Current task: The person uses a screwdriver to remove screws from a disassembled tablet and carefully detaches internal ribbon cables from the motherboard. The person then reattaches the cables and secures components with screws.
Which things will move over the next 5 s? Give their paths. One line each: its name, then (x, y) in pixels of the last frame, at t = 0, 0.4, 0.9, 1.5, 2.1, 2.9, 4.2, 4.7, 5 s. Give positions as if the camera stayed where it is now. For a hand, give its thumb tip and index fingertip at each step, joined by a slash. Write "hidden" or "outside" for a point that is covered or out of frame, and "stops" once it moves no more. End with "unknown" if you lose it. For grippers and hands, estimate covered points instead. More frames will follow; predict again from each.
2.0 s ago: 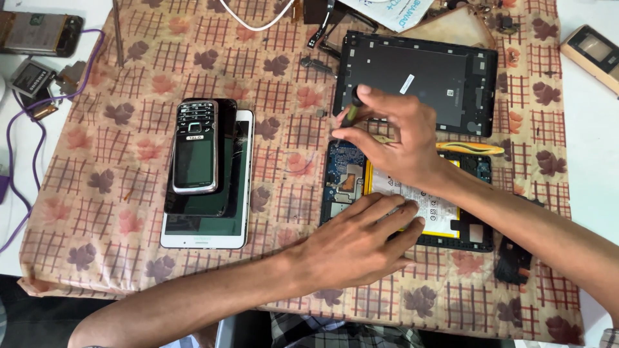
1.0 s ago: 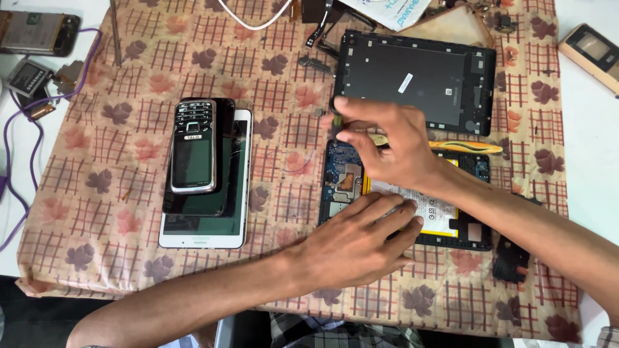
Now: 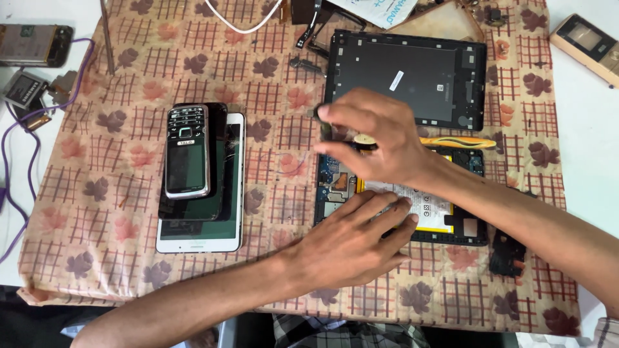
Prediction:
green and black screwdriver: (326, 130) (332, 125) (329, 121) (335, 114) (351, 94) (401, 66) (403, 68) (415, 55) (424, 46)
left hand: (400, 259)/(404, 219) (400, 261)/(404, 220) (401, 259)/(405, 219) (401, 259)/(405, 218) (399, 250)/(409, 221) (377, 237)/(406, 221) (378, 236)/(405, 221) (389, 236)/(411, 222) (369, 159)/(374, 140)
right hand: (316, 148)/(325, 113) (328, 147)/(348, 110) (328, 130)/(332, 104) (323, 132)/(340, 95) (333, 112)/(360, 58) (385, 80)/(429, 38) (388, 77)/(435, 36) (394, 69)/(446, 25) (405, 59)/(466, 12)

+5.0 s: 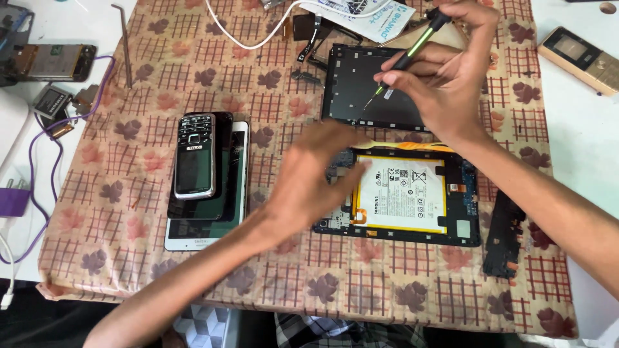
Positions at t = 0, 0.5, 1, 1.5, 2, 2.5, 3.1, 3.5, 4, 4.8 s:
green and black screwdriver: (409, 56) (410, 59) (401, 69) (428, 59) (439, 107) (427, 120) (453, 99) (442, 104) (441, 104) (496, 75)
left hand: (362, 162)/(366, 143) (360, 137)/(360, 110) (358, 138)/(362, 131) (373, 161)/(370, 159) (371, 168)/(369, 166) (373, 175)/(369, 175) (393, 158)/(390, 158) (389, 152)/(388, 149) (386, 154)/(382, 148) (388, 242)/(391, 142)
right hand: (393, 68)/(444, 24) (396, 70)/(446, 16) (387, 85)/(432, 32) (408, 75)/(481, 3) (414, 126)/(486, 66) (406, 135)/(468, 86) (428, 111)/(505, 61) (419, 124)/(485, 66) (419, 121)/(487, 72) (470, 94)/(574, 22)

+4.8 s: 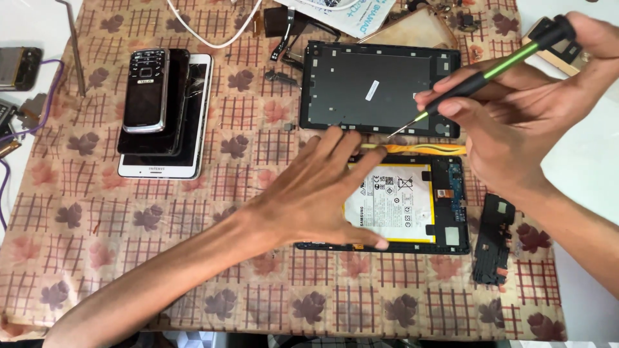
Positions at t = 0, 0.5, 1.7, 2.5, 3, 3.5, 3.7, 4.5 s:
green and black screwdriver: (481, 79) (474, 83) (375, 136) (335, 140) (327, 143) (333, 143) (335, 142) (331, 156)
opened tablet with exposed battery: (381, 201) (383, 202) (386, 192) (380, 187) stops
left hand: (378, 251)/(376, 148) (366, 259)/(379, 167) (287, 195)/(329, 149) (284, 198)/(320, 154) (280, 192)/(295, 166) (287, 198)/(307, 162) (288, 194)/(317, 154) (289, 193)/(324, 152)
right hand: (454, 98)/(557, 26) (445, 104)/(538, 47) (362, 147)/(405, 93) (325, 163)/(351, 114) (318, 163)/(342, 118) (324, 161)/(349, 117) (327, 165)/(353, 119) (324, 180)/(345, 135)

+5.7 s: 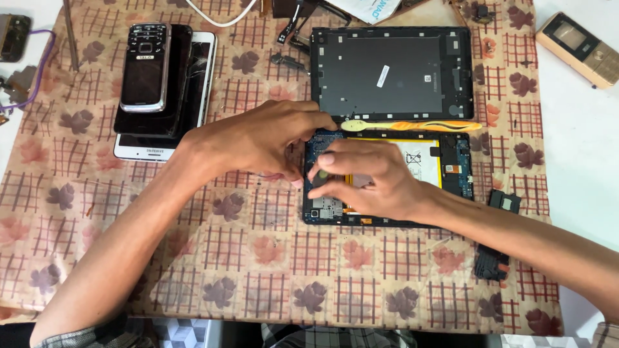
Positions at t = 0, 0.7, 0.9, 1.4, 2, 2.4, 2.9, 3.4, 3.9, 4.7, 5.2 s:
green and black screwdriver: (323, 175) (320, 173) (319, 175) (316, 180) (312, 180) (314, 176) (314, 179) (324, 163) (313, 182) (316, 173) (316, 172)
left hand: (294, 186)/(330, 139) (294, 185)/(325, 134) (293, 185)/(328, 144) (304, 193)/(328, 139) (288, 183)/(312, 154) (298, 192)/(324, 150) (294, 190)/(326, 141) (293, 189)/(331, 137) (293, 185)/(327, 150) (293, 186)/(328, 136) (292, 188)/(325, 138)
right hand: (314, 196)/(317, 161) (317, 194)/(316, 161) (311, 198)/(322, 162) (313, 192)/(315, 161) (312, 201)/(308, 182) (314, 198)/(319, 159) (311, 195)/(299, 164) (312, 193)/(319, 140) (314, 197)/(312, 169) (316, 192)/(316, 158) (310, 191)/(303, 146)

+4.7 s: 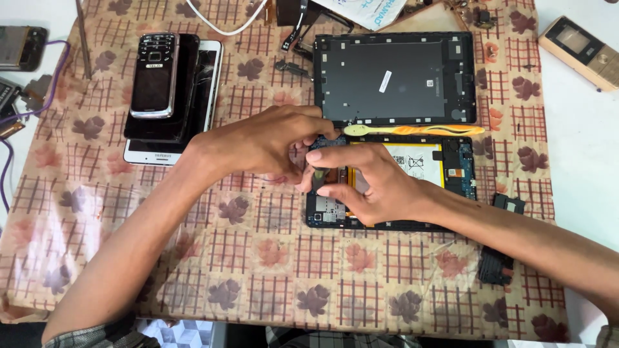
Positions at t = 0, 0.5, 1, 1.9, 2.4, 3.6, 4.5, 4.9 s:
green and black screwdriver: (318, 175) (318, 174) (315, 173) (319, 179) (311, 180) (311, 180) (312, 181) (329, 140)
left hand: (296, 188)/(330, 138) (295, 190)/(327, 140) (298, 193)/(329, 148) (296, 196)/(325, 145) (292, 188)/(312, 157) (298, 194)/(330, 139) (292, 186)/(329, 140) (300, 187)/(347, 136)
right hand: (318, 194)/(317, 160) (313, 193)/(305, 149) (310, 191)/(310, 151) (313, 206)/(308, 164) (312, 203)/(318, 169) (317, 198)/(310, 164) (317, 193)/(309, 164) (323, 165)/(338, 106)

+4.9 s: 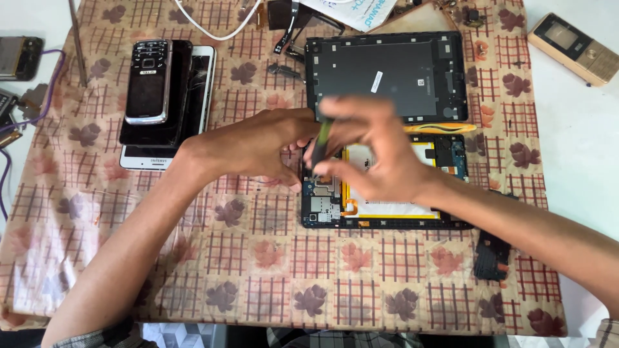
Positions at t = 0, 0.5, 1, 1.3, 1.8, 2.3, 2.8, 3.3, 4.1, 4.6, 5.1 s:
green and black screwdriver: (321, 140) (381, 46) (366, 67) (362, 71) (365, 68) (375, 60) (376, 52) (374, 54) (381, 52) stops
yellow and orange toothbrush: (410, 129) (410, 129) (410, 129) (410, 129) (394, 133) (400, 132) stops
left hand: (295, 188)/(341, 136) (296, 191)/(329, 137) (298, 190)/(324, 139) (305, 184)/(321, 136) (304, 192)/(336, 139) (320, 162)/(330, 135) (341, 124)/(335, 111) (342, 122)/(338, 116) (336, 123)/(338, 113) (334, 121)/(332, 116) (327, 115)/(333, 108)
right hand: (317, 166)/(328, 106) (368, 68)/(408, 10) (360, 93)/(381, 30) (360, 95)/(374, 34) (361, 93)/(379, 33) (366, 85)/(393, 25) (362, 82)/(403, 13) (359, 82)/(401, 15) (369, 75)/(410, 12) (370, 78)/(409, 17) (367, 80)/(408, 16)

